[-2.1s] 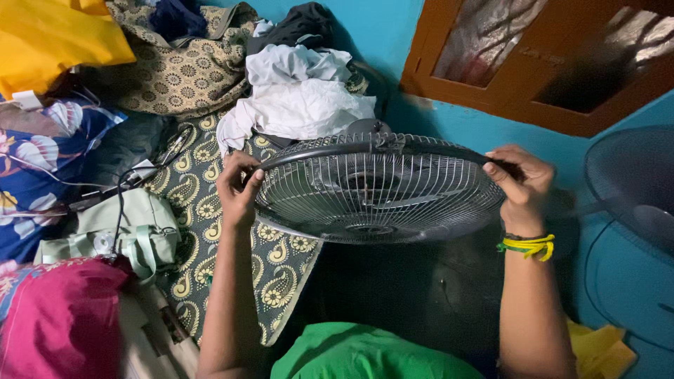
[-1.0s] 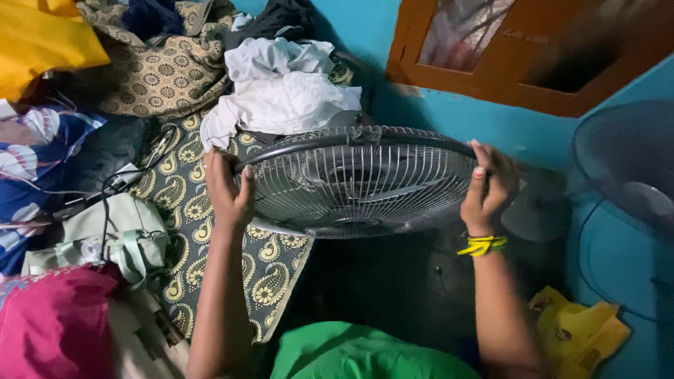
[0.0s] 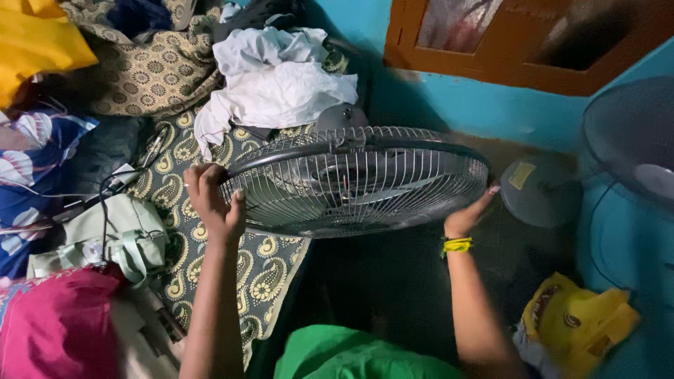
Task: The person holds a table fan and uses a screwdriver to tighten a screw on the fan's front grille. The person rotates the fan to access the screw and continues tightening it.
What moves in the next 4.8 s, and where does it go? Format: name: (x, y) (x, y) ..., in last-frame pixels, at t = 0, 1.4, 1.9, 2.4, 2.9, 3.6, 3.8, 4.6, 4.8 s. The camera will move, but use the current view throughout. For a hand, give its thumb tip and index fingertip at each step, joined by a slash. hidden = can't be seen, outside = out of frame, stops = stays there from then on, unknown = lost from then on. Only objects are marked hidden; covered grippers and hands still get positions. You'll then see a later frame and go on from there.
table fan with wire grille: (353, 181) (368, 178) (372, 175) (385, 171) (373, 182) (369, 175) (363, 172) (378, 167) (373, 168)
left hand: (241, 188)/(223, 169) (267, 190)/(235, 165) (279, 196)/(248, 171) (278, 189)/(246, 167) (260, 198)/(231, 173) (248, 198)/(219, 172) (233, 199)/(208, 172) (194, 248)/(174, 224) (244, 237)/(250, 224)
right hand: (474, 194)/(497, 185) (469, 183)/(515, 181) (508, 198)/(500, 164) (467, 178)/(484, 169) (364, 223)/(364, 211) (359, 214)/(363, 199) (361, 216)/(365, 199) (357, 216)/(362, 203) (354, 214)/(363, 203)

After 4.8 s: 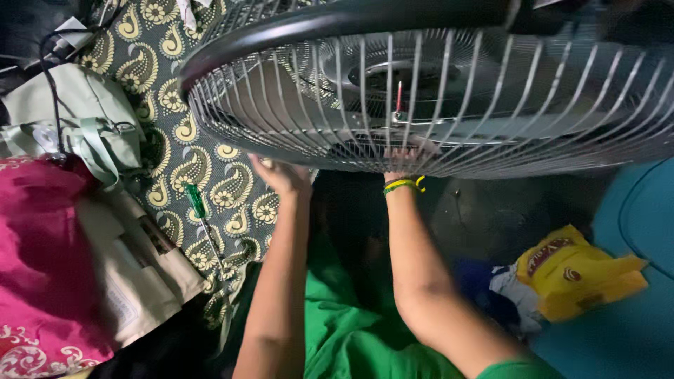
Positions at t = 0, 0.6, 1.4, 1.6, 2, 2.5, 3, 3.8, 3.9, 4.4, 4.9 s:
table fan with wire grille: (421, 79) (425, 77) (428, 80) (426, 81) (438, 70) (436, 64) (436, 61) (412, 79) (422, 80) (436, 94) (457, 105)
left hand: (253, 153)/(259, 134) (284, 131)/(295, 115) (301, 140)/(313, 123) (300, 143)/(312, 124) (289, 137)/(298, 122) (264, 132)/(268, 115) (269, 116)/(271, 104) (257, 133)/(253, 125) (259, 134)/(252, 125) (263, 140)/(264, 124) (262, 140)/(259, 94)
right hand: (385, 137)/(396, 124) (387, 119)/(398, 102) (379, 122)/(389, 107) (380, 126)/(388, 112) (478, 139)/(461, 119) (522, 131)/(511, 107) (524, 136)/(511, 110) (513, 151)/(500, 125) (517, 155)/(507, 132) (533, 137)/(519, 103) (537, 138)/(519, 111)

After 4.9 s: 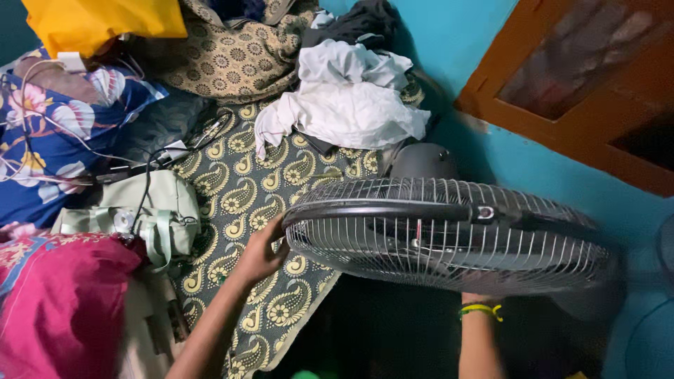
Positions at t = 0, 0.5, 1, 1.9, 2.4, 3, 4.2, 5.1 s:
table fan with wire grille: (442, 234) (442, 238) (449, 240) (444, 238) (441, 229) (440, 229) (434, 219) (361, 233)
left hand: (286, 246)/(290, 213) (318, 223)/(319, 197) (321, 232)/(326, 202) (302, 230)/(291, 196) (288, 214)/(288, 212) (292, 234)/(295, 225) (310, 243)/(317, 233) (374, 271)/(391, 255)
right hand: (520, 267)/(502, 242) (517, 265)/(497, 239) (515, 264)/(493, 238) (516, 264)/(493, 236) (512, 274)/(494, 243) (510, 274)/(492, 243) (502, 276)/(485, 249) (494, 286)/(485, 266)

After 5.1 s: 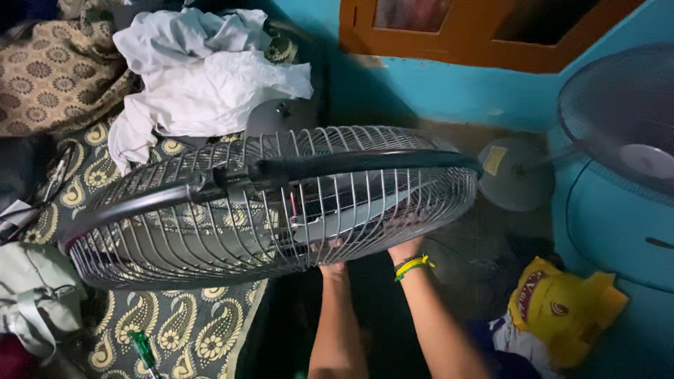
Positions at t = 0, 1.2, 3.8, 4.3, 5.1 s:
table fan with wire grille: (279, 207) (283, 193) hidden hidden (287, 207)
olive-yellow handled screwdriver: (212, 168) (212, 168) (212, 168) (212, 168) (120, 129)
left hand: (306, 241)/(318, 218) (275, 248)/(285, 213) (153, 294)/(142, 291) (229, 201)/(223, 190) (139, 157)/(133, 143)
right hand: (424, 211)/(411, 195) (457, 181)/(454, 165) unknown

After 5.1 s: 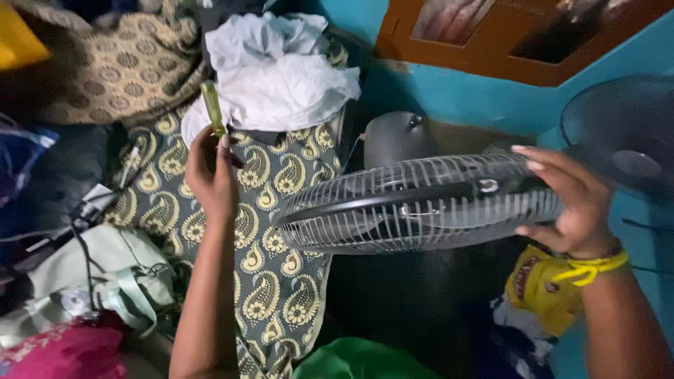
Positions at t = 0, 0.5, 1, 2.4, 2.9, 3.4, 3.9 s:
table fan with wire grille: (416, 203) (443, 220) (492, 219) (473, 206) (468, 209) (461, 207) (461, 207)
olive-yellow handled screwdriver: (216, 118) (535, 165) (531, 161) (537, 166) (555, 163) (549, 160) (535, 162)
left hand: (232, 147)/(225, 133) (507, 191)/(533, 165) (571, 212)/(596, 133) (473, 239)/(486, 142) (474, 242)/(477, 144) (471, 240)/(481, 142) (471, 243)/(488, 141)
right hand: (508, 225)/(526, 162) (520, 222)/(526, 158) (550, 177)/(558, 156) (567, 170)/(577, 169) (566, 165)/(577, 157) (570, 178)/(575, 153) (572, 153)/(558, 150)

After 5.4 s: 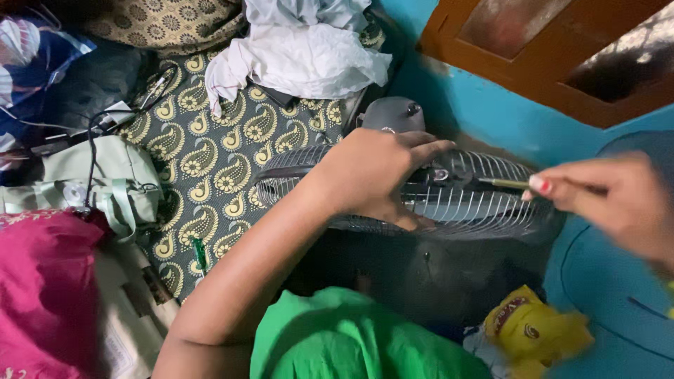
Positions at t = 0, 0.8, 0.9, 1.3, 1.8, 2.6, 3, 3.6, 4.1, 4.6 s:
olive-yellow handled screwdriver: (532, 186) (536, 186) (541, 191) (549, 199) (529, 184) (531, 191) (541, 194) (524, 185) (527, 192) (531, 182)
right hand: (538, 190)/(533, 193) (528, 191)/(550, 180) (528, 192)/(539, 187) (531, 217)/(556, 192) (537, 183)/(544, 183) (530, 193)/(530, 184) (525, 206)/(544, 191) (532, 195)/(543, 185) (512, 214)/(545, 191) (540, 165)/(542, 175)

